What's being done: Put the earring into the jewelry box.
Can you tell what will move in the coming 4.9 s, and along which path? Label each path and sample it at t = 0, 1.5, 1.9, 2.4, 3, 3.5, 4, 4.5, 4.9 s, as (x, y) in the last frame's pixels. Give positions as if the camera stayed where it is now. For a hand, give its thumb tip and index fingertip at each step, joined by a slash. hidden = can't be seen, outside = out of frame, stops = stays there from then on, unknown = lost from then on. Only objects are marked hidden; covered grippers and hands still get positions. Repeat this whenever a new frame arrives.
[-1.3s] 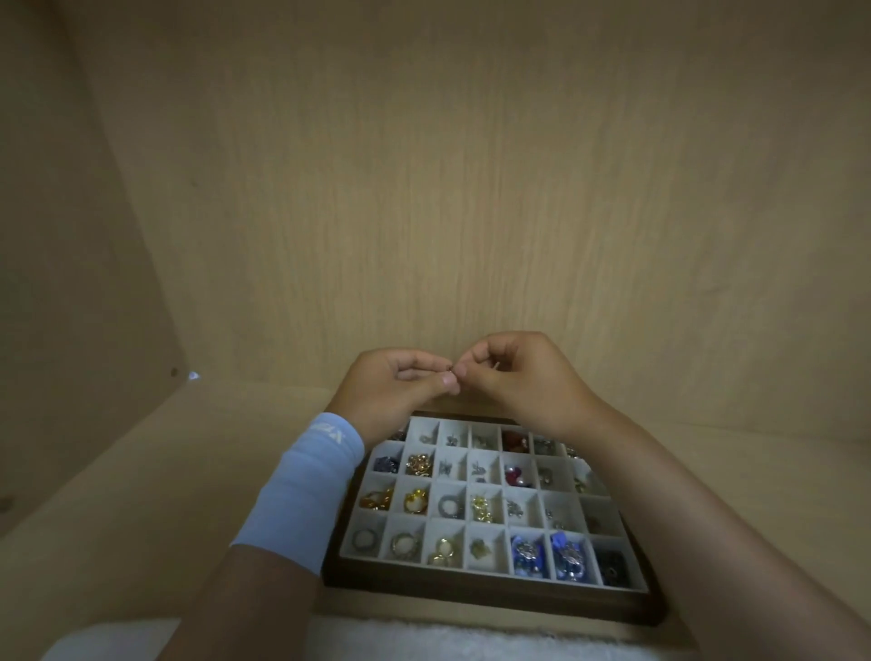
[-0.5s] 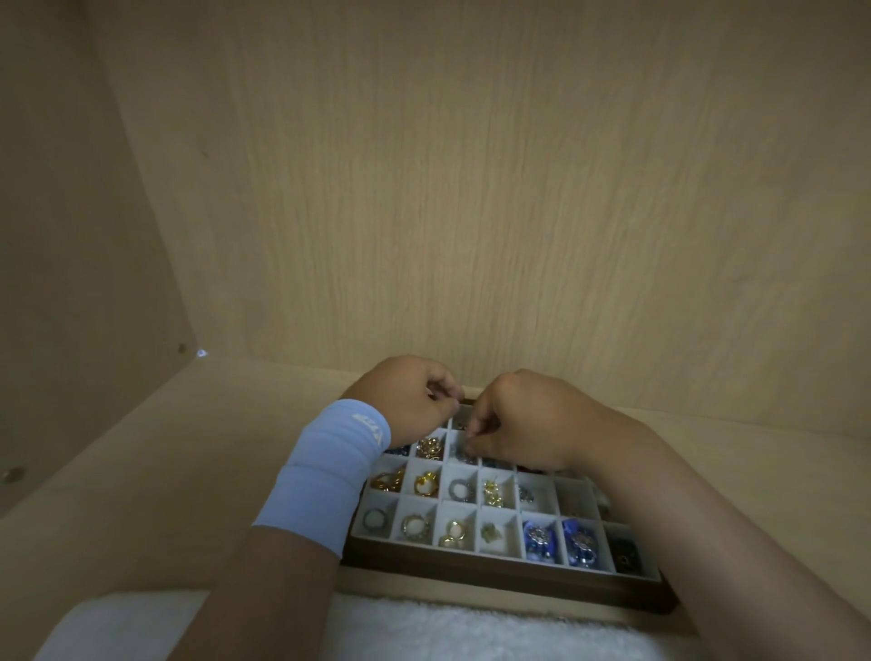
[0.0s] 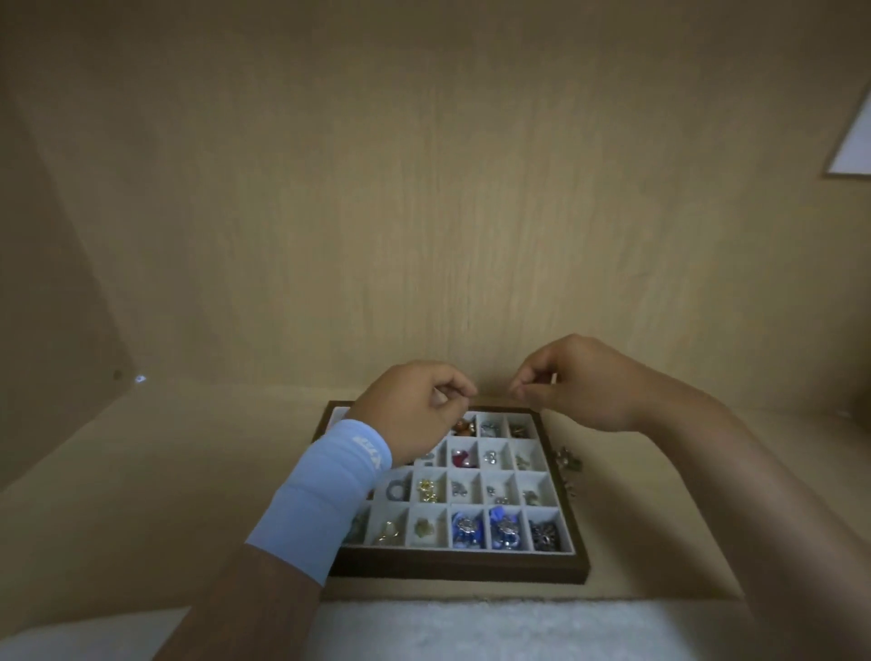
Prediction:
small gold earring: hidden (562, 396) (478, 352) (476, 356) (462, 359) (412, 365) (437, 523) hidden hidden
left hand: (464, 398)/(479, 394) (570, 411)/(566, 390) (475, 364)/(477, 346) (472, 363)/(471, 353) (455, 354)/(461, 350) (405, 366)/(409, 361) (415, 471)/(435, 430) (442, 454)/(451, 427) (549, 417)/(565, 411)
right hand: (515, 391)/(508, 397) (569, 405)/(560, 388) (486, 363)/(481, 347) (484, 358)/(480, 369) (468, 353)/(464, 364) (415, 365)/(410, 371) (437, 520)/(439, 524) (480, 461)/(477, 468) (591, 433)/(572, 424)

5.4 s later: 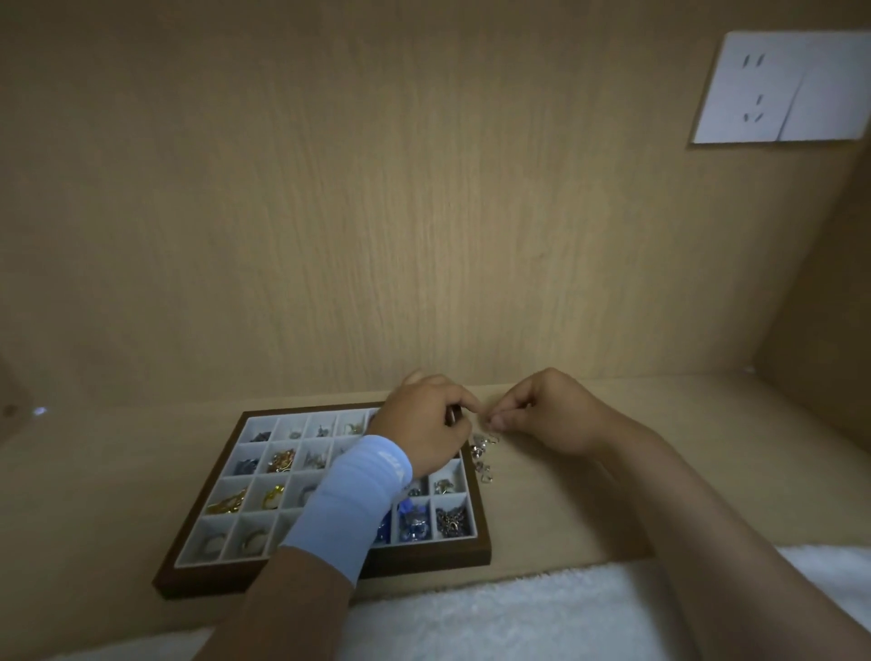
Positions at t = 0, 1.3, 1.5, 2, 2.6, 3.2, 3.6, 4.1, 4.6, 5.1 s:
small silver stud earring: (487, 421) (319, 358) (302, 370) (335, 393) (330, 396) (313, 430) hidden hidden hidden hidden
small silver dangling earring: hidden hidden hidden hidden hidden hidden hidden hidden (478, 438) (488, 420)
left hand: (468, 415)/(484, 406) (312, 357)/(316, 359) (297, 357)/(303, 366) (315, 419)/(321, 408) (311, 410)/(334, 403) (283, 390)/(299, 392) (287, 400)/(314, 405) (389, 395)/(408, 395) (466, 411)/(478, 415) (488, 421)/(489, 403)
right hand: (490, 421)/(485, 419) (317, 355)/(318, 363) (305, 359)/(305, 366) (339, 386)/(341, 392) (332, 388)/(334, 393) (311, 418)/(318, 425) (315, 416)/(325, 424) (459, 402)/(448, 405) (486, 439)/(473, 433) (486, 408)/(498, 422)

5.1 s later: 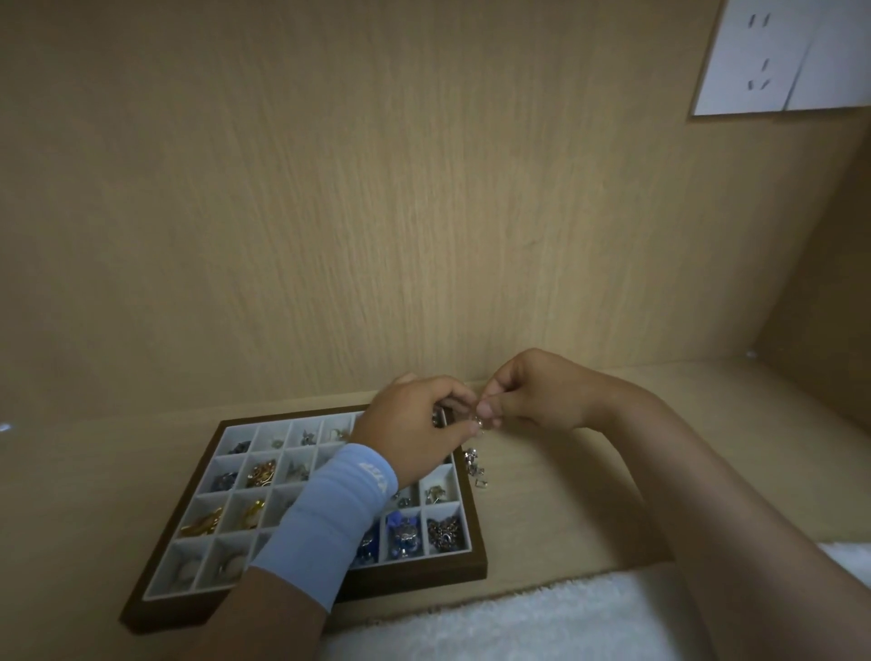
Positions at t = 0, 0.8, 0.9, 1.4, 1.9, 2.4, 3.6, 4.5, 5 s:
small silver dangling earring: (480, 421) (420, 385) (410, 386) (347, 402) (297, 393) (326, 425) hidden hidden hidden
small shiny stud earring: hidden hidden hidden hidden hidden hidden (469, 444) (411, 367) (404, 356)
left hand: (480, 423)/(481, 403) (418, 374)/(412, 367) (408, 374)/(410, 369) (347, 399)/(342, 379) (293, 387)/(291, 373) (321, 427)/(326, 424) (457, 419)/(467, 406) (411, 369)/(411, 356) (408, 361)/(408, 351)
right hand: (479, 409)/(492, 423) (426, 375)/(416, 369) (418, 378)/(408, 375) (354, 387)/(346, 386) (304, 383)/(297, 377) (332, 424)/(310, 406) (475, 437)/(467, 437) (415, 370)/(410, 368) (410, 359)/(405, 356)

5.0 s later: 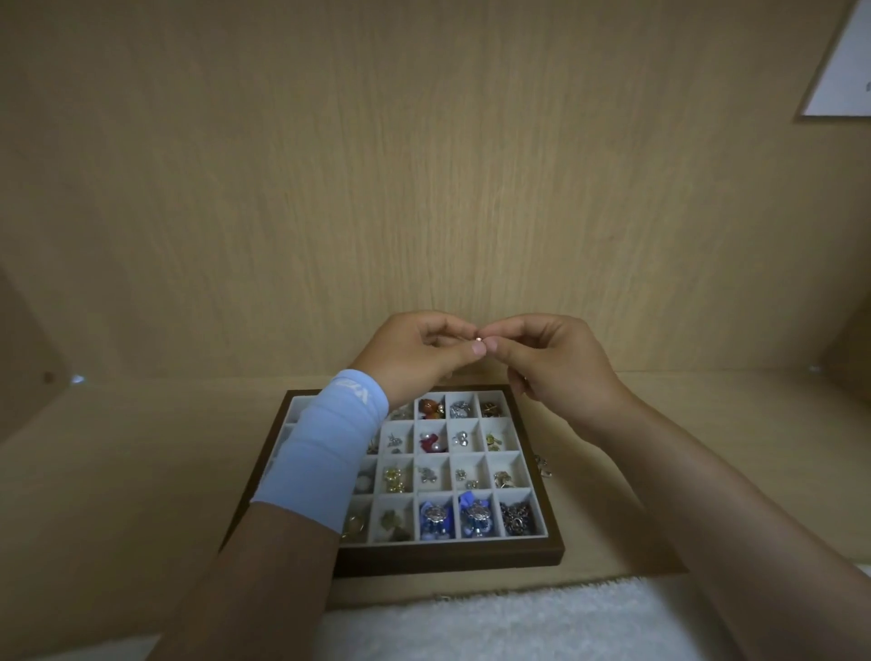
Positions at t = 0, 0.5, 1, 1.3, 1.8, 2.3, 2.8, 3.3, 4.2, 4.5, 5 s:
small shiny stud earring: (480, 339) (477, 357) (466, 402) (459, 445) hidden hidden hidden hidden hidden hidden hidden
small silver hook earring: (540, 462) (540, 462) hidden hidden hidden (539, 461) (537, 452) (534, 401) (372, 338) (329, 354) (343, 360)
left hand: (486, 345)/(483, 336) (476, 347)/(477, 349) (459, 378)/(464, 382) (442, 388)/(455, 381) (476, 388)/(493, 389) (516, 417)/(530, 413) (519, 420)/(532, 414) (523, 416)/(530, 388) (366, 337)/(373, 336) (330, 358)/(331, 349) (341, 360)/(342, 359)
right hand: (486, 343)/(481, 340) (478, 357)/(479, 354) (469, 400)/(469, 406) (462, 429)/(458, 434) (522, 409)/(507, 410) (538, 459)/(527, 451) (538, 449)/(534, 447) (533, 392)/(531, 410) (379, 329)/(373, 343) (332, 344)/(332, 359) (343, 352)/(347, 364)

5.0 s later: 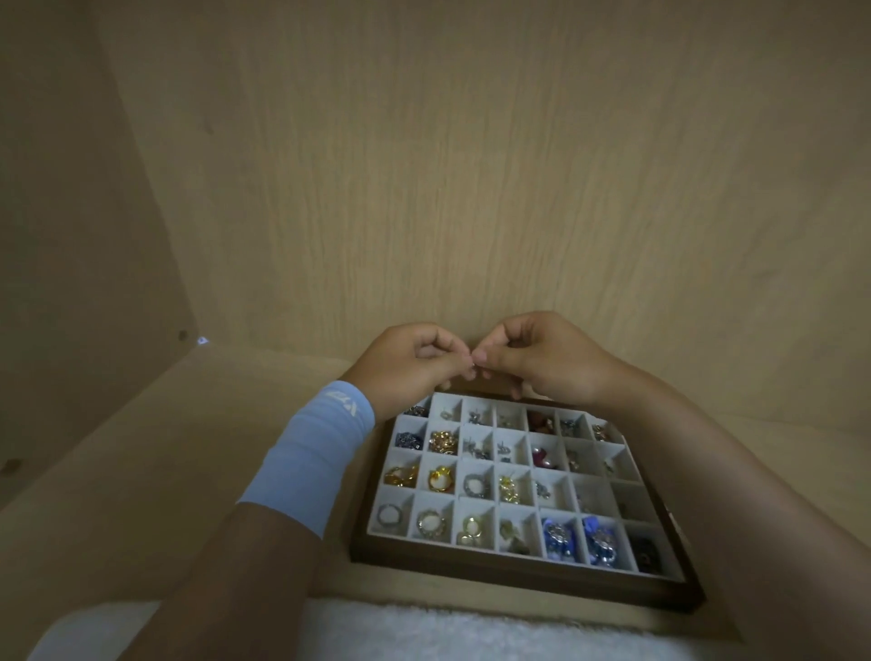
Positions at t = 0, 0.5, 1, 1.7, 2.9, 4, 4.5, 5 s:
wooden jewelry box with compartments: (513, 482) (513, 482) (513, 482) (513, 482) (513, 482) (518, 486) (509, 466) (494, 440)
small silver hook earring: (474, 361) (528, 387) hidden hidden hidden hidden hidden hidden
tiny silver earring: (673, 515) (673, 515) (672, 517) (671, 521) (463, 392) hidden hidden hidden
left hand: (470, 361)/(470, 360) (531, 398)/(529, 383) (539, 442)/(554, 437) (668, 476)/(677, 476) (426, 386)/(437, 375) (492, 534)/(454, 400) (472, 539)/(415, 403) (458, 491)/(405, 387)
right hand: (474, 353)/(475, 366) (532, 383)/(529, 393) (549, 497)/(547, 492) (677, 524)/(665, 507) (465, 386)/(468, 397) (578, 523)/(574, 441) (589, 572)/(606, 435) (561, 520)/(588, 405)

